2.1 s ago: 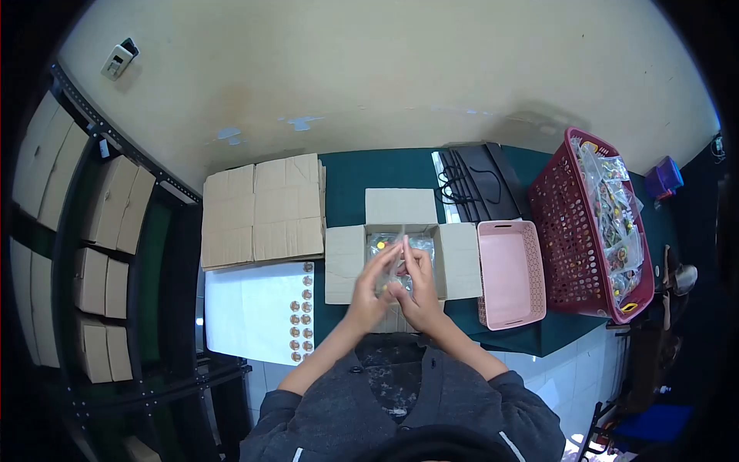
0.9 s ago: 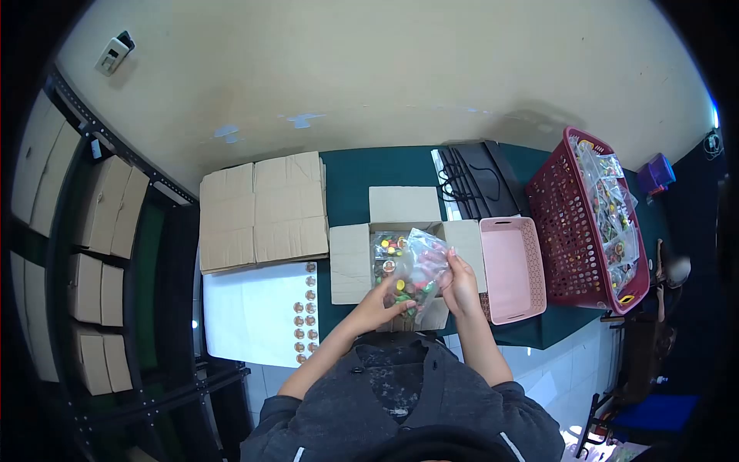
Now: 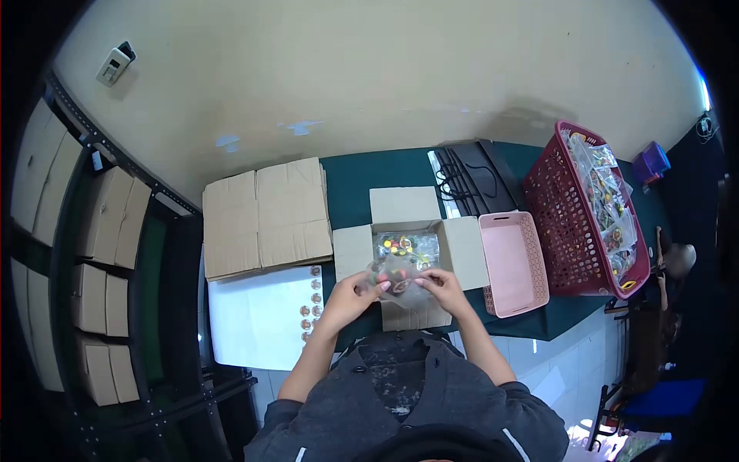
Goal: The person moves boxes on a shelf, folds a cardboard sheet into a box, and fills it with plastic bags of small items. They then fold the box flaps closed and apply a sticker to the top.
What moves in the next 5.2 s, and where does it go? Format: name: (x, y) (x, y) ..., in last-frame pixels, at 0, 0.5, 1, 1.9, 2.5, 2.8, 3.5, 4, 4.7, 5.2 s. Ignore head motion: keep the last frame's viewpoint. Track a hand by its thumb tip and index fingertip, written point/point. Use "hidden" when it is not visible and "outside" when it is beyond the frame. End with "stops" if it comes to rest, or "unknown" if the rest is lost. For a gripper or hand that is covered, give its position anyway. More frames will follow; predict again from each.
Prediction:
clear plastic bag of colorful small items: (396, 281) (402, 279) (407, 262) (414, 262) (413, 253) stops
clear plastic bag of colorful small items: hidden hidden hidden hidden (626, 239) (590, 224) (420, 262) (420, 263) (419, 270) (419, 275)
left hand: (385, 286)/(378, 273) (379, 272)/(377, 272) (382, 267)/(381, 263) (405, 292)/(406, 273) (407, 285)/(409, 267) (419, 271)/(420, 257) (413, 261)/(414, 256) (409, 261)/(408, 252) (413, 270)/(413, 259) (414, 274)/(408, 253)
right hand: (417, 285)/(415, 278) (427, 276)/(418, 272) (429, 272)/(432, 256) (467, 255)/(470, 242) (630, 229)/(644, 226) (611, 226)/(611, 223) (423, 266)/(419, 254) (438, 257)/(424, 251) (429, 263)/(418, 253) (432, 261)/(419, 255)

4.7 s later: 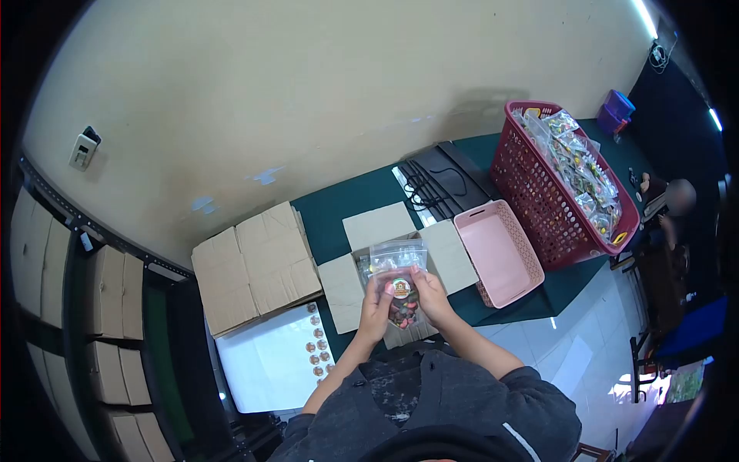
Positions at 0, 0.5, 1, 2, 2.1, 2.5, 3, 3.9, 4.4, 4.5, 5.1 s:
clear plastic bag of colorful small items: (400, 285) (400, 290) (393, 287) (396, 295) (389, 291) (395, 306) (391, 305) (397, 302) (390, 291) (390, 288) (395, 299)
left hand: (393, 287)/(392, 276) (395, 290)/(385, 272) (383, 284)/(381, 277) (362, 286)/(351, 271) (403, 304)/(372, 273) (392, 300)/(393, 290) (375, 307)/(379, 305) (386, 298)/(382, 289) (379, 297)/(383, 283) (392, 305)/(389, 289) (397, 309)/(390, 290)
right hand: (407, 276)/(396, 270) (408, 275)/(396, 271) (401, 291)/(396, 279) (412, 285)/(402, 284) (398, 292)/(391, 275) (384, 299)/(382, 287) (410, 297)/(389, 296) (397, 285)/(390, 282) (416, 268)/(401, 266) (419, 263)/(403, 258) (412, 271)/(407, 270)

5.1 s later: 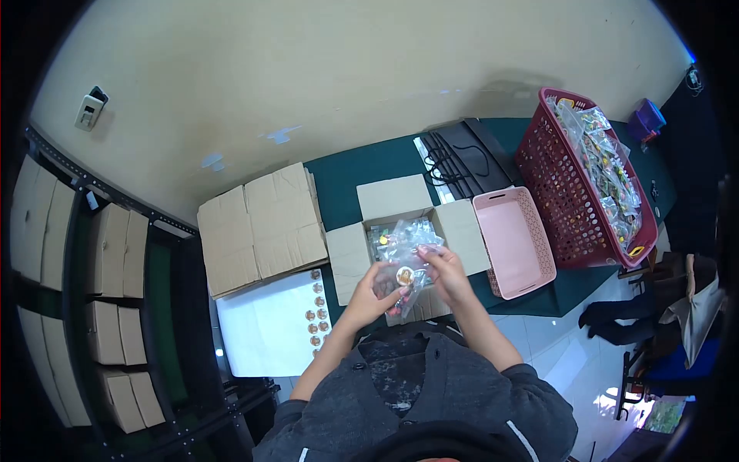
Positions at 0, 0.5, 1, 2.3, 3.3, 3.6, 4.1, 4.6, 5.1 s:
clear plastic bag of colorful small items: (403, 277) (390, 247) (364, 262) (347, 275) (389, 271) (404, 266) (406, 258) stops
left hand: (404, 288)/(398, 267) (381, 258)/(357, 225) (367, 252)/(361, 240) (365, 254)/(345, 230) (369, 264)/(376, 260) (383, 267)/(387, 264) (351, 278)/(324, 254) (374, 303)/(389, 281) (384, 295)/(388, 278)
right hand: (425, 250)/(419, 248) (397, 280)/(388, 278) (391, 286)/(379, 285) (390, 287)/(381, 289) (435, 250)/(429, 247) (439, 243)/(439, 240) (411, 275)/(409, 257) (423, 264)/(419, 255) (475, 241)/(481, 230)

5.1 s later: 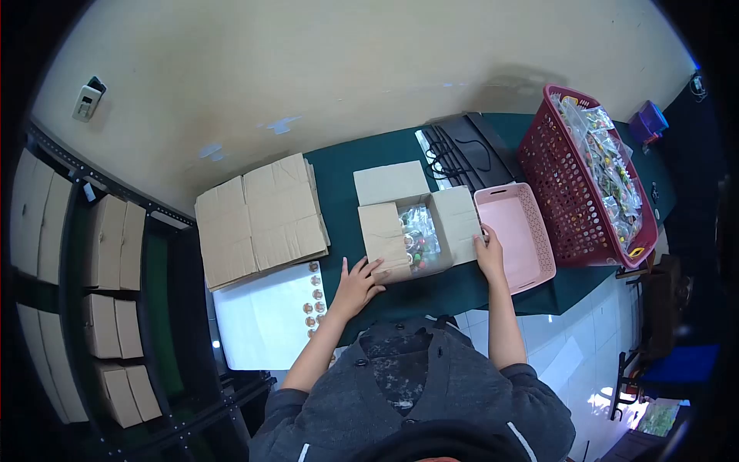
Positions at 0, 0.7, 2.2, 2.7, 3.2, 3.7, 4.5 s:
brown cardboard box: (405, 237) (397, 249) (391, 265) (395, 270) stops
left hand: (383, 289)/(387, 272) (354, 236)/(361, 222) (402, 241)/(402, 223) (402, 238)/(401, 228) (398, 231)/(402, 227) (404, 247)/(404, 230) (380, 268)/(349, 247)
right hand: (475, 236)/(482, 225) (392, 304)/(390, 290) (432, 262)/(429, 229) (434, 274)/(431, 244) (432, 277)/(423, 250) (389, 279)/(407, 249) (411, 256)/(438, 224)

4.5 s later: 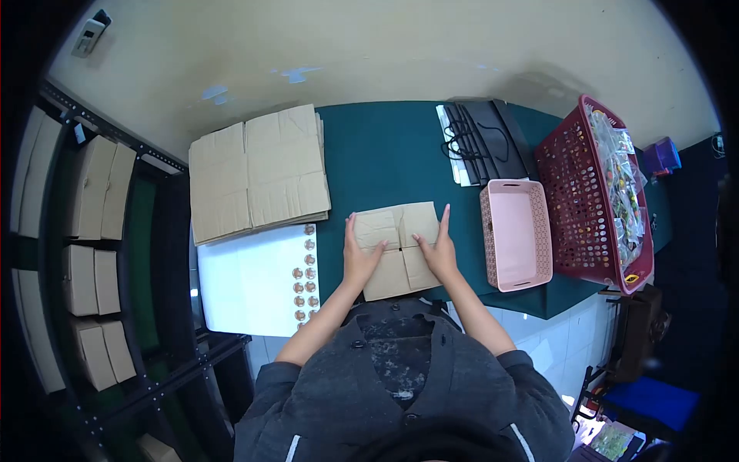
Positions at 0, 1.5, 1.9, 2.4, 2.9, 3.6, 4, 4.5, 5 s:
round brown sticker: (297, 274) (297, 274) (297, 274) (296, 274) (294, 274) (286, 266) (325, 250) (386, 247) (402, 245)
left hand: (383, 243)/(354, 215) (298, 276)/(293, 271) (298, 274)/(294, 270) (298, 277)/(297, 273) (292, 274)/(292, 273) (282, 269)/(282, 268) (320, 253)/(317, 251) (379, 253)/(377, 255) (389, 257)/(386, 253)
right hand: (417, 235)/(451, 207) (419, 236)/(438, 212) (420, 236)/(438, 212) (420, 236)/(438, 212) (420, 236)/(438, 212) (420, 235)/(438, 213) (412, 238)/(425, 211) (394, 246)/(392, 248) (411, 246)/(411, 249)

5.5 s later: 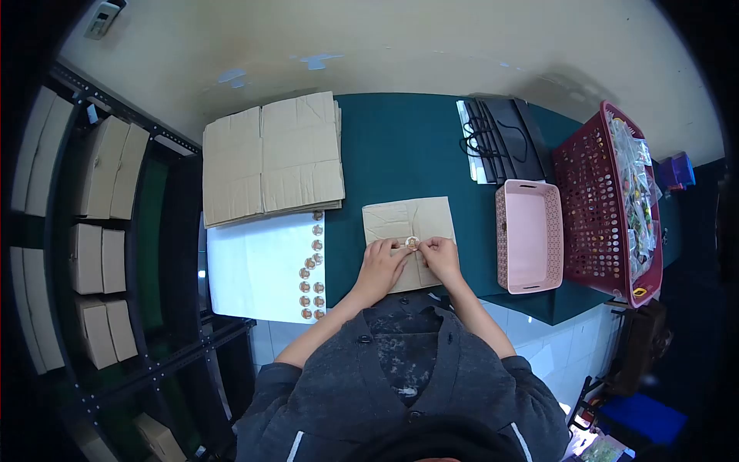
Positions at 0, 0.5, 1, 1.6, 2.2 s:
left hand: (404, 263)/(410, 248) (404, 261)/(408, 250) (403, 262)/(408, 252) (401, 262)/(409, 251) (380, 270)/(355, 244)
right hand: (418, 243)/(421, 248) (414, 247)/(427, 239) (417, 240)/(445, 208) (424, 236)/(461, 210) (467, 246)/(448, 241)

